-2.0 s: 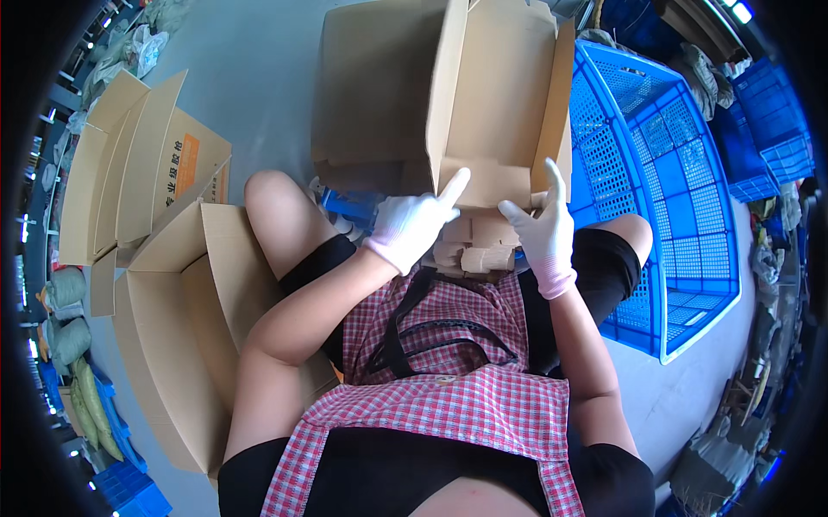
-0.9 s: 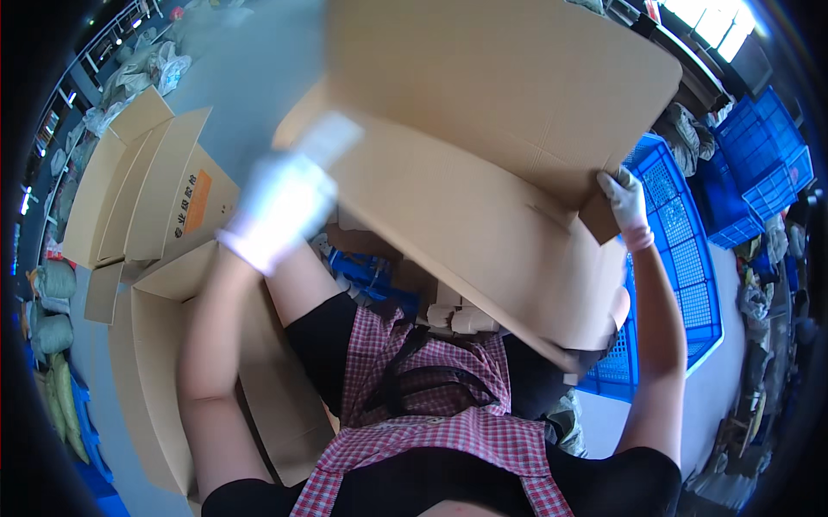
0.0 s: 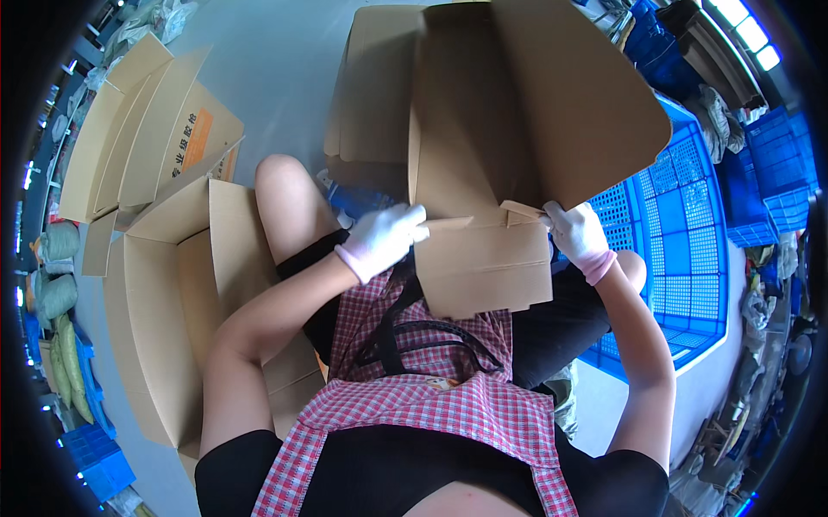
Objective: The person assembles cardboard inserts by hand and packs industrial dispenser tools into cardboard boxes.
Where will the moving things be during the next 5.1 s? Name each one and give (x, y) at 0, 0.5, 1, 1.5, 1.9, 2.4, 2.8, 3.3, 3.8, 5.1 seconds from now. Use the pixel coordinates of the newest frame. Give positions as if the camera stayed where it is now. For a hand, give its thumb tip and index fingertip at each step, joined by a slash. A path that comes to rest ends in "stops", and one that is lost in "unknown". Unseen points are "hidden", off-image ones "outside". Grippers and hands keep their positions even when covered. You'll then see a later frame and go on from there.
folding cardboard box: (498, 142) (520, 121) (518, 101) (494, 112) (478, 102) (485, 75) (489, 69) (473, 61) stops
olive caulking gun with yellow caps: hidden hidden hidden hidden (658, 152) (581, 156) (620, 162) (595, 140) (474, 103) (436, 79)
left hand: (419, 231)/(414, 225) (427, 208)/(430, 187) (499, 199)/(515, 174) (418, 203)/(417, 197) (541, 187)/(522, 195) (552, 141)/(565, 140) (551, 144)/(565, 143) (621, 141)/(615, 112) (481, 132)/(487, 71) (432, 85)/(450, 49)
right hand: (547, 216)/(548, 209) (553, 205)/(554, 197) (546, 169)/(559, 154) (519, 175)/(535, 159) (613, 163)/(597, 147) (571, 151)/(574, 167) (620, 146)/(606, 144) (588, 170)/(589, 146) (650, 101)/(608, 86) (634, 188)/(629, 188)

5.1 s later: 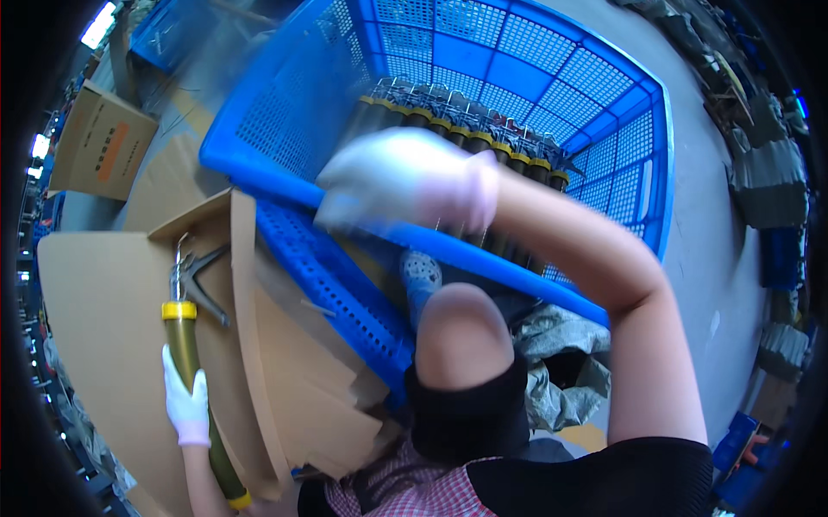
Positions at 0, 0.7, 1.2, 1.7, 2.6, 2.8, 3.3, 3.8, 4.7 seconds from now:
folding cardboard box: (168, 349) (166, 376) (172, 356) (206, 349) (177, 383) (182, 386) (183, 393) (183, 393) (163, 368)
olive caulking gun with yellow caps: (190, 372) (179, 394) (182, 367) (197, 377) stops
olive caulking gun with yellow caps: hidden (535, 224) (531, 221) (543, 140) (231, 360) (257, 372) (261, 380) (260, 364) (223, 393)
left hand: (195, 381)/(163, 350) (238, 493)/(223, 475) (230, 430)/(205, 412) (258, 450)/(245, 434) (234, 407)/(209, 367) (254, 407)/(235, 378) (249, 296)/(256, 286) (228, 383)/(213, 373) (205, 421)/(189, 403)
right hand: (349, 209)/(353, 203) (521, 214)/(547, 206) (525, 200)/(543, 201) (555, 89)/(545, 96) (251, 250)/(233, 251) (224, 253)/(238, 251) (224, 323)/(236, 260) (224, 287)/(226, 216) (515, 338)/(524, 321)

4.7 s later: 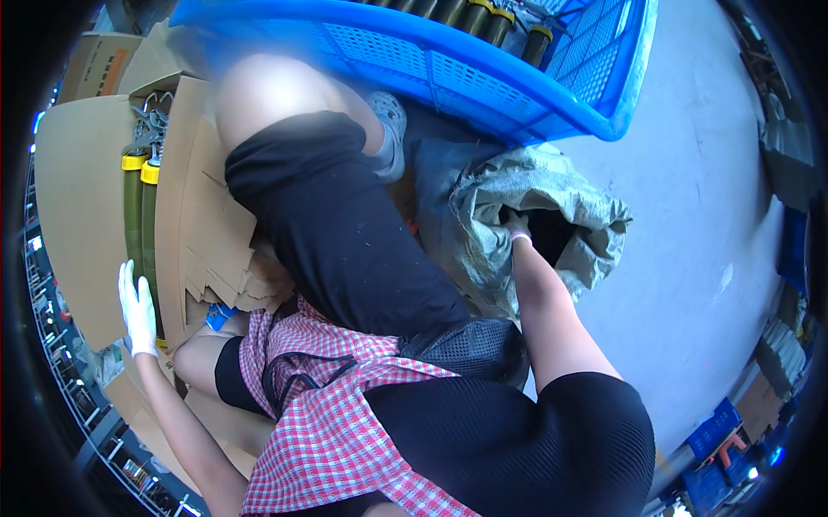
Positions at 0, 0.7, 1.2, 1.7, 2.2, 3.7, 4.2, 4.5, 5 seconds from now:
folding cardboard box: (116, 213) (133, 211) (133, 211) (133, 211) (157, 216) (180, 212) (168, 192) (130, 254) (295, 478)
black plastic nozzles: hidden (500, 242) (114, 359) (108, 263) (107, 262) hidden hidden hidden hidden
left hand: (147, 269)/(138, 252) (327, 332)/(282, 214) (116, 338)/(97, 329) (133, 235)/(115, 230) (86, 286)/(83, 279) (185, 275)/(177, 270) (153, 255)/(136, 277) (95, 316)/(104, 298) (252, 506)/(260, 491)
right hand: (511, 225)/(526, 210) (536, 264)/(538, 209) (111, 342)/(80, 319) (125, 272)/(99, 244) (142, 94)/(145, 93) (194, 186)/(173, 180) (137, 161)/(139, 150) (94, 305)/(97, 285) (288, 509)/(249, 472)

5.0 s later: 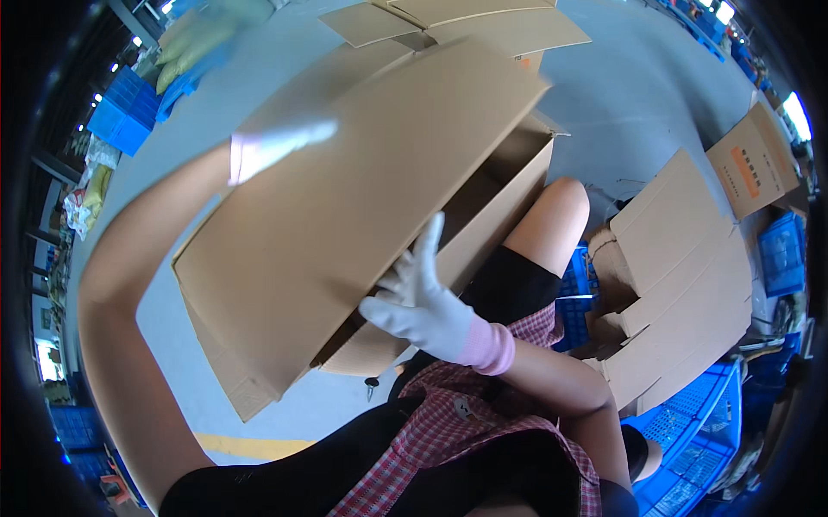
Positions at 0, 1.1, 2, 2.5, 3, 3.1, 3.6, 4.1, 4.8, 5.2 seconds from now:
folding cardboard box: (356, 220) (417, 247) hidden hidden hidden hidden hidden hidden (426, 228) (426, 228)
folding cardboard box: (679, 271) (679, 271) (660, 265) (640, 253) (643, 252) (650, 244) (674, 266) (664, 270) (688, 323) (685, 322)
left hand: (343, 126)/(350, 137) (454, 252)/(465, 223) (620, 204)/(632, 217) (634, 262)/(631, 250) (631, 215)/(629, 222) (635, 245)/(629, 247) (612, 299)/(634, 309) (611, 316)/(625, 314) (633, 347)/(624, 342) (655, 323)/(674, 301)
right hand: (378, 298)/(435, 218) (552, 277)/(536, 263) (634, 258)/(651, 255) (663, 361)/(677, 360) (667, 355)/(669, 343) (659, 348)/(677, 342) (641, 349)/(650, 345) (624, 385)/(648, 363) (634, 363)/(641, 359) (643, 349)/(629, 346)

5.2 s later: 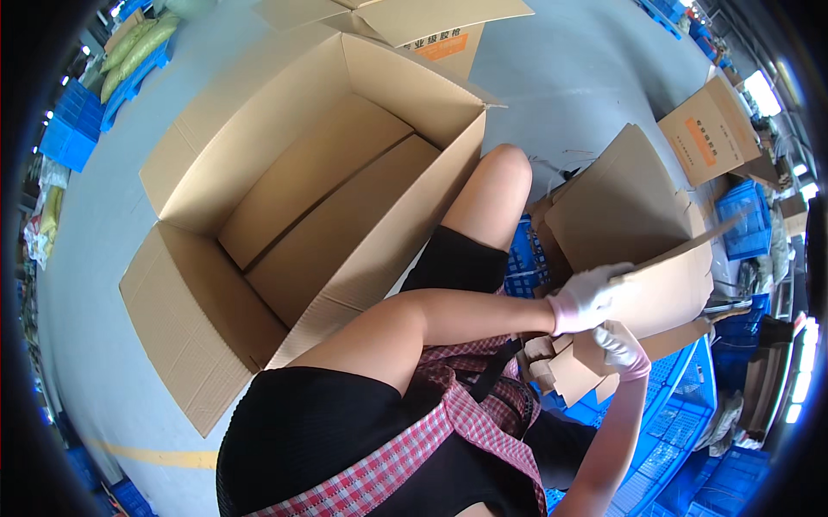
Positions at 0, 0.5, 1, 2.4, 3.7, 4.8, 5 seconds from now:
folding cardboard box: (647, 297) (616, 243) (654, 314) (662, 294) (662, 305) (685, 313) (685, 313)
olive caulking gun with yellow caps: hidden hidden hidden hidden (530, 464) (690, 365) (648, 298)
left hand: (614, 303)/(634, 280) (571, 60)/(598, 51) (565, 260)/(606, 258) (607, 334)/(641, 313) (628, 350)/(644, 341) (700, 402)/(728, 377) (665, 337)/(679, 319)
right hand: (603, 331)/(587, 326) (688, 339)/(690, 331) (623, 390)/(663, 374) (636, 345)/(642, 348) (542, 471)/(534, 472) (688, 412)/(702, 407) (605, 342)/(635, 331)

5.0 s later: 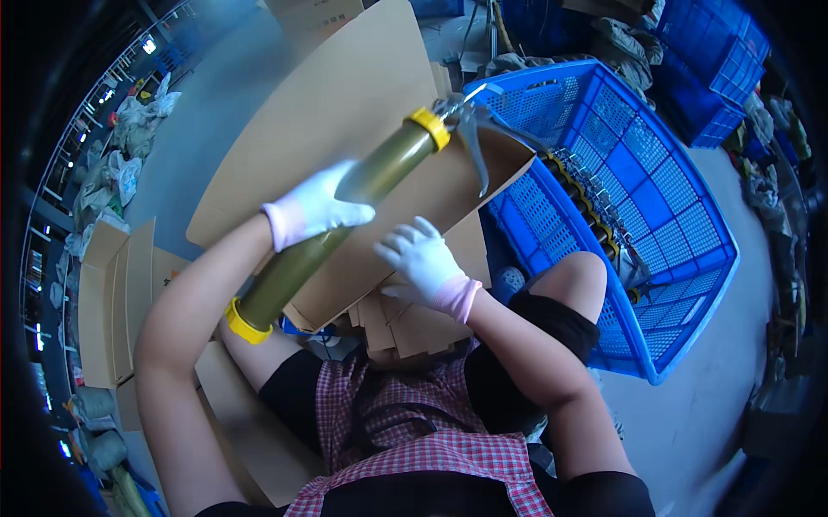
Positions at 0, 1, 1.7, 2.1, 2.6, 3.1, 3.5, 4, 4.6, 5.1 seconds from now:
folding cardboard box: (362, 168) (362, 168) (362, 168) (374, 177) (356, 181) (330, 199) (354, 195) (342, 176) stops
olive caulking gun with yellow caps: (356, 207) (331, 220) (350, 206) (349, 193) (342, 194) (340, 201) stops
olive caulking gun with yellow caps: hidden hidden hidden hidden hidden (565, 281) (605, 261) (468, 217) (375, 234) (390, 255)
left hand: (372, 213)/(373, 172) (315, 263)/(307, 207) (337, 242)/(343, 202) (340, 223)/(341, 185) (326, 231)/(328, 187) (331, 299)/(348, 271) (359, 288)/(381, 259) (465, 133)/(475, 145) (392, 247)/(385, 222) (436, 209)/(438, 210)
right hand: (384, 279)/(377, 240) (477, 108)/(452, 121) (498, 151)/(503, 149) (497, 187)/(483, 157) (541, 159)/(537, 150) (545, 291)/(555, 294) (604, 251)/(596, 262) (457, 269)/(433, 226) (497, 127)/(473, 145) (474, 161)/(476, 170)

